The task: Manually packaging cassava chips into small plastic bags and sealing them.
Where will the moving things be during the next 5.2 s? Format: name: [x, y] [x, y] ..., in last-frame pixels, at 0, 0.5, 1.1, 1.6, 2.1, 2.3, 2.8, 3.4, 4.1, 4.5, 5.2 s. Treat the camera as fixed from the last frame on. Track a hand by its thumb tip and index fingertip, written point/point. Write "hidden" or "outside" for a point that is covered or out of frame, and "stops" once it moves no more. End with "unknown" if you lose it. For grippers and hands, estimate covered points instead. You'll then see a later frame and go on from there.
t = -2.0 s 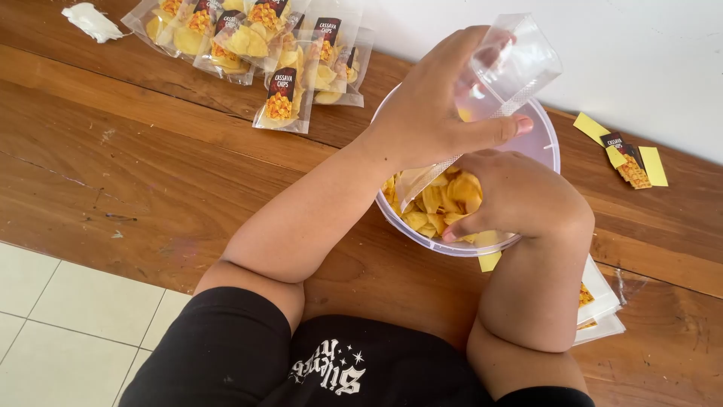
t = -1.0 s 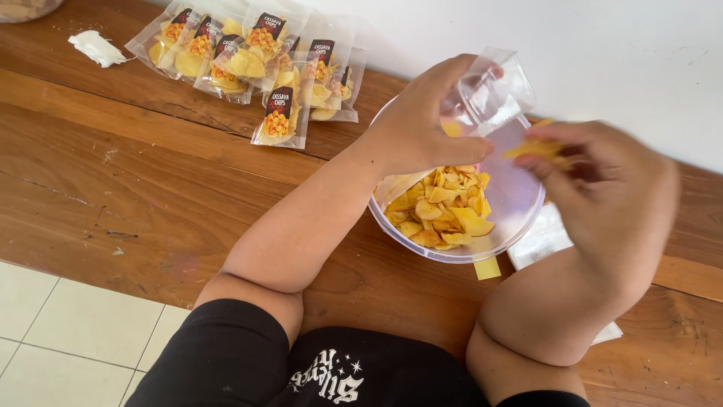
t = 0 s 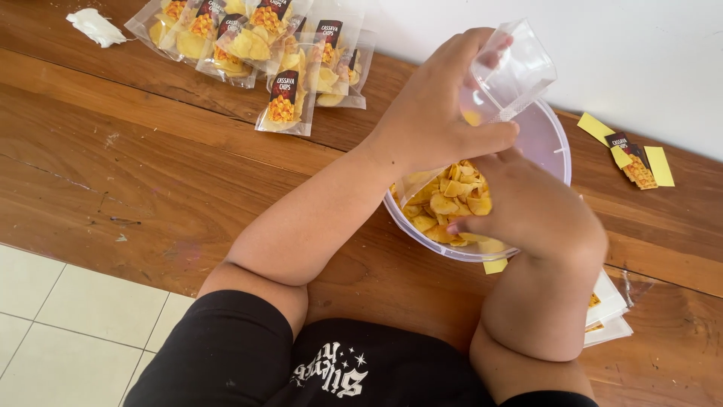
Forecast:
clear plastic zip bag: [497, 88] [501, 91] [502, 93] [495, 80] [505, 97] [512, 110] [518, 146] [518, 140] [519, 147] [522, 146] [528, 165]
bunch of large cassava chips: hidden hidden [482, 184] [566, 141] [597, 106] [641, 92] [605, 94] [563, 125] [597, 118] [580, 121] hidden
left hand: [510, 132]/[508, 46] [507, 140]/[513, 60] [506, 139]/[513, 59] [511, 124]/[513, 43] [512, 146]/[527, 55] [513, 159]/[537, 68] [521, 193]/[551, 99] [520, 188]/[549, 92] [522, 197]/[550, 95] [527, 197]/[551, 86] [502, 223]/[568, 116]
right hand: [452, 231]/[456, 150] [453, 227]/[441, 215] [468, 203]/[475, 181] [569, 127]/[611, 98] [620, 101]/[666, 88] [683, 98]/[714, 92] [628, 100]/[680, 108] [571, 123]/[628, 87] [619, 99]/[649, 119] [597, 123]/[619, 136] [603, 186]/[528, 189]

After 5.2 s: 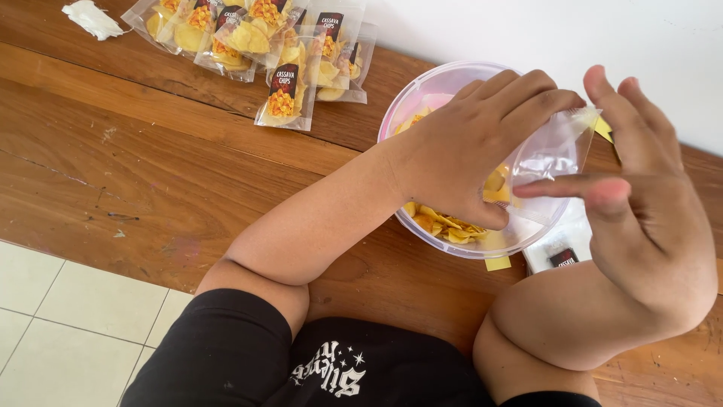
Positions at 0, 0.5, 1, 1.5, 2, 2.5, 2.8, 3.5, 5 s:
clear plastic zip bag: [531, 161] [521, 146] [505, 80] [506, 83] [507, 86] [507, 87] [507, 86] [502, 85] [511, 107]
handful of cassava chips: hidden hidden hidden hidden hidden hidden [475, 222] [561, 158] [588, 92]
left hand: [503, 219]/[573, 110] [520, 189]/[569, 82] [503, 131]/[516, 21] [497, 132]/[522, 27] [496, 132]/[518, 37] [497, 136]/[519, 37] [495, 135]/[518, 39] [505, 142]/[510, 41] [503, 164]/[522, 69]
right hand: [609, 182]/[531, 185] [692, 155]/[604, 124] [464, 246]/[441, 184] [471, 233]/[438, 241] [448, 236]/[447, 240] [460, 230]/[427, 220] [472, 235]/[441, 238] [570, 167]/[565, 152] [598, 85]/[617, 51]

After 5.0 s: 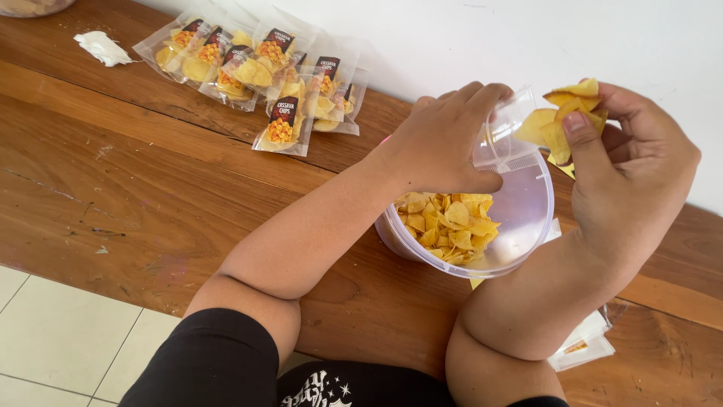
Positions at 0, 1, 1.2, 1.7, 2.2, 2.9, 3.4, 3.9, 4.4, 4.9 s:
handful of cassava chips: [565, 119] [610, 119] [557, 127] [629, 102] [620, 118] hidden hidden hidden hidden hidden
left hand: [495, 182]/[507, 102] [496, 182]/[508, 106] [499, 183]/[512, 105] [497, 184]/[512, 109] [494, 184]/[513, 109] [497, 179]/[521, 101] [499, 172]/[520, 97] [501, 172]/[523, 97] [496, 170]/[519, 98] [495, 171]/[517, 97]
right hand: [572, 112]/[585, 86] [601, 123]/[618, 109] [548, 129]/[579, 108] [635, 105]/[671, 95] [608, 105]/[640, 131] [556, 135]/[553, 113] [497, 235]/[511, 262] [409, 228]/[429, 190] [428, 228]/[437, 190] [435, 232]/[443, 213]

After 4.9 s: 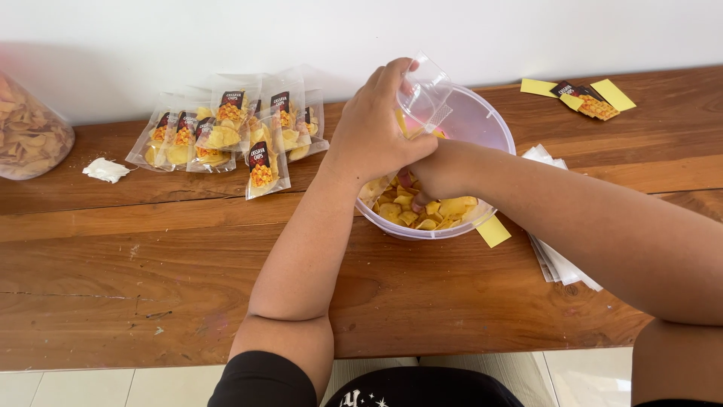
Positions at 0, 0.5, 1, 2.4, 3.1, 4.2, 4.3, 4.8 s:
clear plastic zip bag: [420, 104] [420, 104] [417, 105] [423, 126] [423, 129] [424, 129] [426, 126] [424, 116]
handful of cassava chips: hidden [419, 187] [474, 106] [458, 79] [448, 83] [448, 74] [447, 96] [430, 121]
left hand: [427, 139]/[417, 68] [431, 139]/[416, 71] [432, 139]/[415, 69] [433, 158]/[428, 86] [435, 159]/[425, 88] [435, 158]/[425, 84] [436, 158]/[428, 85] [433, 148]/[424, 80]
right hand: [417, 211]/[418, 191] [424, 204]/[417, 186] [483, 119]/[459, 103] [473, 100]/[462, 74] [464, 100]/[450, 59] [428, 107]/[446, 67] [433, 93]/[441, 77] [459, 63]/[445, 74]

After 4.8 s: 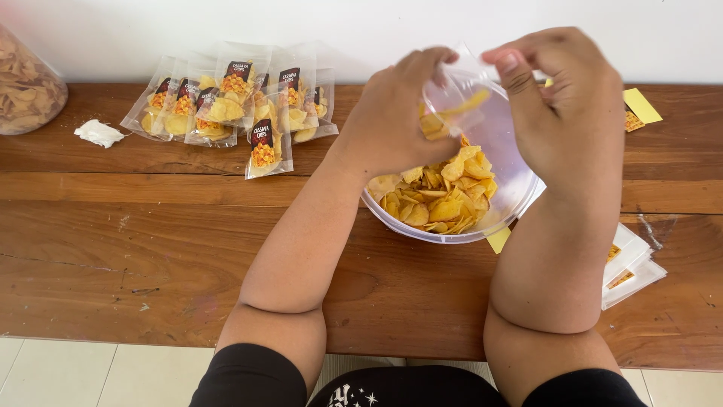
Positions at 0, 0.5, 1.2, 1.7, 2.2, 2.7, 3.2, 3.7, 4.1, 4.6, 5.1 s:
clear plastic zip bag: [452, 104] [427, 90] [429, 94] [429, 94] [428, 93] [432, 88] [441, 100] [448, 119] [444, 111] [444, 106] [415, 124]
bunch of long cassava chips: hidden hidden hidden hidden [456, 204] [468, 151] [562, 73] [505, 71] [493, 58] [509, 44] [594, 27]
left hand: [457, 140]/[457, 63] [460, 109]/[440, 45] [449, 113]/[441, 47] [447, 113]/[441, 49] [446, 114]/[441, 48] [451, 114]/[436, 52] [457, 136]/[453, 69] [455, 152]/[466, 86] [459, 145]/[461, 74] [461, 138]/[462, 58] [421, 79]/[452, 53]
right hand: [505, 46]/[484, 57] [427, 188]/[481, 209] [425, 215]/[429, 224] [448, 246]/[428, 217] [453, 211]/[449, 209] [489, 143]/[470, 141] [583, 62]/[597, 44] [513, 61]/[527, 51] [506, 49]/[515, 42] [495, 48]/[512, 39] [638, 55]/[612, 49]

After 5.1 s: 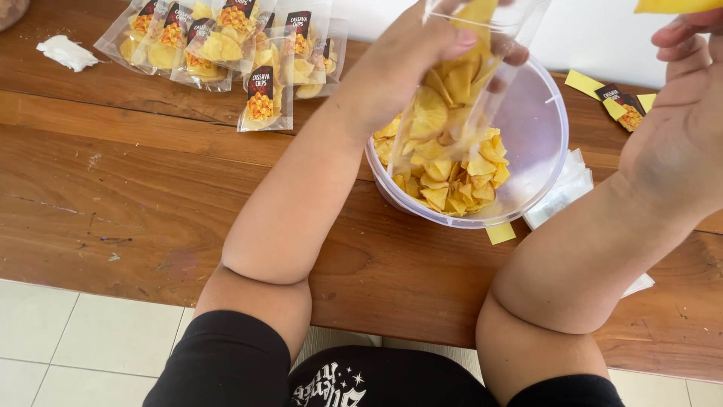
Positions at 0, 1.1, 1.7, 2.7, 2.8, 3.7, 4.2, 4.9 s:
clear plastic zip bag: [454, 90] [492, 93] [501, 148] [498, 139] [499, 137] [510, 97] [504, 90] [494, 108]
bunch of long cassava chips: [676, 6] [628, 36] hidden hidden hidden hidden hidden hidden
left hand: [478, 34]/[511, 10] [502, 175]/[520, 82] [486, 176]/[527, 141] [516, 171]/[525, 143] [520, 169]/[524, 145] [525, 63]/[525, 32] [514, 35]/[513, 35] [509, 36]/[509, 29]
right hand: [717, 46]/[690, 35] [694, 40]/[673, 34] [530, 139]/[525, 129] [510, 144]/[510, 127] [498, 149]/[509, 129] [532, 72]/[572, 41] [539, 32]/[555, 36] [546, 23]/[564, 42]

